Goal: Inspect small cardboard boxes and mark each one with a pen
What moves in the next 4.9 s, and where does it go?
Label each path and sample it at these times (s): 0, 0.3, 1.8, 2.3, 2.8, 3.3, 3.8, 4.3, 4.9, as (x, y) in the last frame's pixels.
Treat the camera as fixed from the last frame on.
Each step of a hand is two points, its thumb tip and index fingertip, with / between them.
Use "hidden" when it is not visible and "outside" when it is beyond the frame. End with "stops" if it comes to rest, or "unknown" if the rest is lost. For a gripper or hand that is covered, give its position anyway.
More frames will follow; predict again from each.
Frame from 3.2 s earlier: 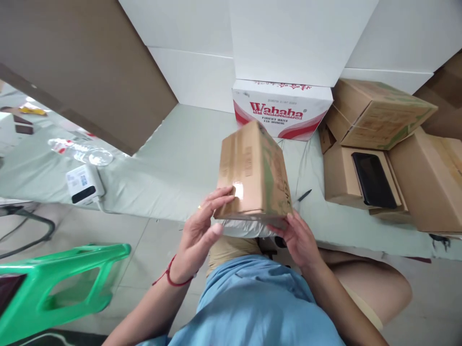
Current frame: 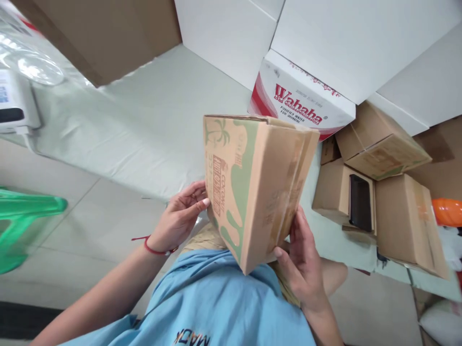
green-printed cardboard box with handwritten number: (258, 187) (285, 187) (246, 223) (254, 184) (260, 180) (270, 166) stops
black pen with clear barrel: hidden hidden hidden hidden hidden (341, 235) (328, 222) (329, 221) (332, 220)
left hand: (213, 199)/(216, 185) (220, 209)/(218, 193) (191, 263)/(203, 195) (213, 213)/(212, 190) (257, 226)/(266, 211) (278, 215)/(281, 203) stops
right hand: (280, 251)/(297, 215) (292, 238)/(291, 219) (283, 253)/(283, 230) (285, 215)/(284, 202) (296, 223)/(294, 222) (338, 232)/(331, 229) (297, 212)/(293, 214) (299, 212)/(296, 218) (305, 209)/(301, 212)

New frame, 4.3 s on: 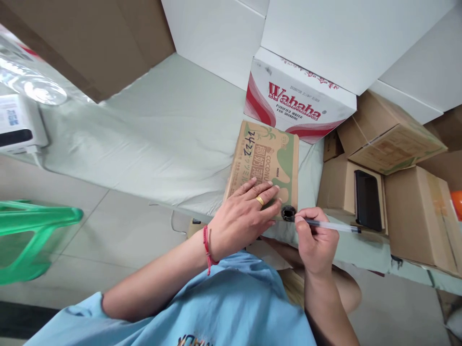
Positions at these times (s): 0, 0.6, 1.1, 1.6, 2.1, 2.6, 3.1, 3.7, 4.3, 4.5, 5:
green-printed cardboard box with handwritten number: (265, 168) (265, 168) (266, 168) (267, 169) (268, 168) (273, 167) (269, 168) (277, 179) (278, 194) (267, 200) (263, 192)
black pen with clear barrel: (326, 225) (330, 223) (334, 232) (329, 236) (310, 219) (298, 213) stops
black smartphone: (368, 200) (368, 200) (368, 200) (368, 200) (368, 200) (368, 198) (360, 206) (300, 239) (295, 246) (316, 236) (319, 235)
left hand: (275, 219)/(280, 205) (275, 218)/(281, 205) (275, 218)/(280, 205) (275, 218)/(280, 205) (275, 218)/(280, 203) (276, 217)/(280, 201) (275, 218)/(280, 204) (274, 216)/(280, 202) (270, 214)/(278, 200) (239, 203)/(250, 192) (215, 211)/(222, 190)
right hand: (298, 214)/(296, 221) (305, 210)/(301, 213) (307, 218)/(304, 223) (300, 220)/(297, 225) (300, 215)/(311, 231) (359, 208)/(388, 208) (343, 216)/(365, 214) (283, 265)/(316, 235) (275, 268)/(315, 244) (301, 252)/(327, 238) (310, 244)/(328, 238)

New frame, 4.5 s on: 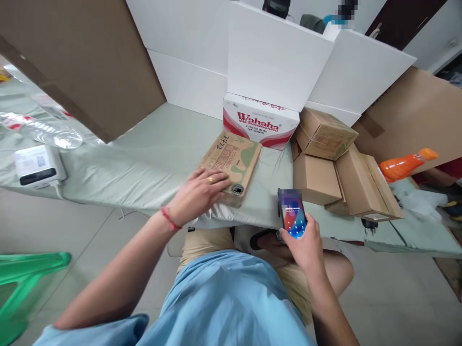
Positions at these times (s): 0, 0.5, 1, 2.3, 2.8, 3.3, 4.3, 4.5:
green-printed cardboard box with handwritten number: (231, 165) (225, 169) (222, 167) (173, 156) (154, 131) (143, 115) (144, 120) (144, 120)
black smartphone: (292, 213) (302, 219) (313, 218) (325, 214) stops
left hand: (224, 193)/(233, 185) (207, 202)/(210, 185) (240, 200)/(238, 182) (179, 159)/(181, 140) (176, 153)/(182, 153) (181, 136)/(185, 135) unknown
right hand: (283, 227)/(303, 214) (295, 229)/(311, 221) (319, 235)/(321, 216) (324, 223)/(320, 220) (325, 231)/(322, 229) (323, 236)/(319, 233) (333, 255)/(328, 251) (335, 256)/(330, 252)

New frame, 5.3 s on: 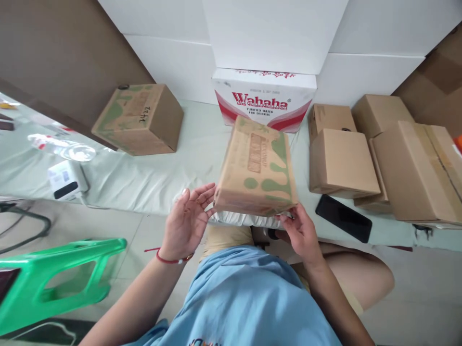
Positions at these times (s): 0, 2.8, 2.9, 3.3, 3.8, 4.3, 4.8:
green-printed cardboard box: (257, 167) (290, 216) (290, 216) (249, 210) (276, 198) (272, 183) (278, 225)
left hand: (189, 185)/(211, 187) (223, 208)/(244, 185) (226, 220)/(242, 187) (213, 211)/(213, 192) (228, 248)/(237, 209) (209, 244)/(227, 195) (242, 247)/(251, 220)
right hand: (282, 215)/(280, 200) (318, 218)/(306, 206) (324, 217)/(307, 204) (291, 225)/(300, 202) (302, 221)/(304, 198) (321, 218)/(304, 207) (332, 233)/(315, 228)

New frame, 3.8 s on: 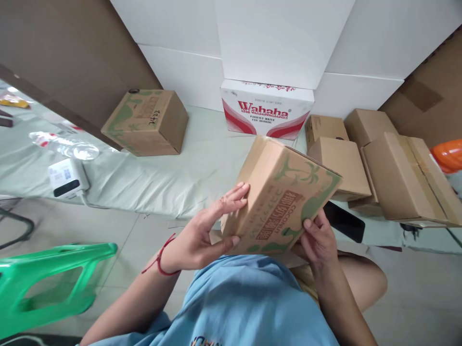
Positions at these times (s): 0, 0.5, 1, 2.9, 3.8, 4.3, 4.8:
green-printed cardboard box: (280, 197) (276, 183) (281, 222) (270, 170) (261, 161) stops
black pen with clear barrel: hidden hidden hidden (328, 186) (299, 186) (286, 193) (281, 182)
left hand: (237, 241)/(248, 203) (225, 233)/(239, 191) (253, 237)/(261, 213) (260, 216)/(235, 150) (262, 207)/(230, 149) stops
right hand: (304, 217)/(305, 198) (320, 216)/(304, 207) (329, 231)/(313, 228) (281, 192)/(278, 194) (261, 187)/(256, 187) (250, 194)/(245, 188) (244, 182)/(244, 183)

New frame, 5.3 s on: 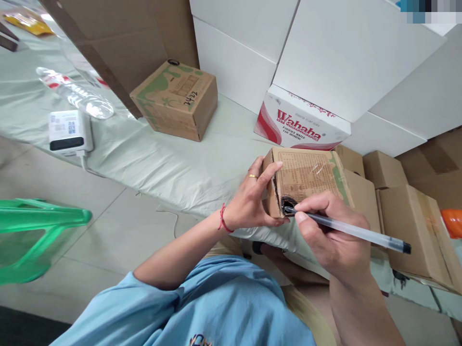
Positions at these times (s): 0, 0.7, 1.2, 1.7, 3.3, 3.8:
green-printed cardboard box: (305, 181) (305, 184) (308, 183) (303, 183) (331, 195) (343, 191)
black pen with clear barrel: (349, 229) (368, 241) hidden hidden hidden hidden
black smartphone: hidden hidden (327, 240) (332, 239) hidden (333, 224)
left hand: (288, 226)/(281, 163) (287, 228)/(282, 165) (285, 225)/(278, 162) (284, 221)/(273, 159) (307, 223)/(314, 185) (307, 212)/(318, 190)
right hand: (297, 214)/(296, 216) (313, 223)/(313, 227) (329, 224)/(337, 244) (330, 241)/(331, 239) unknown

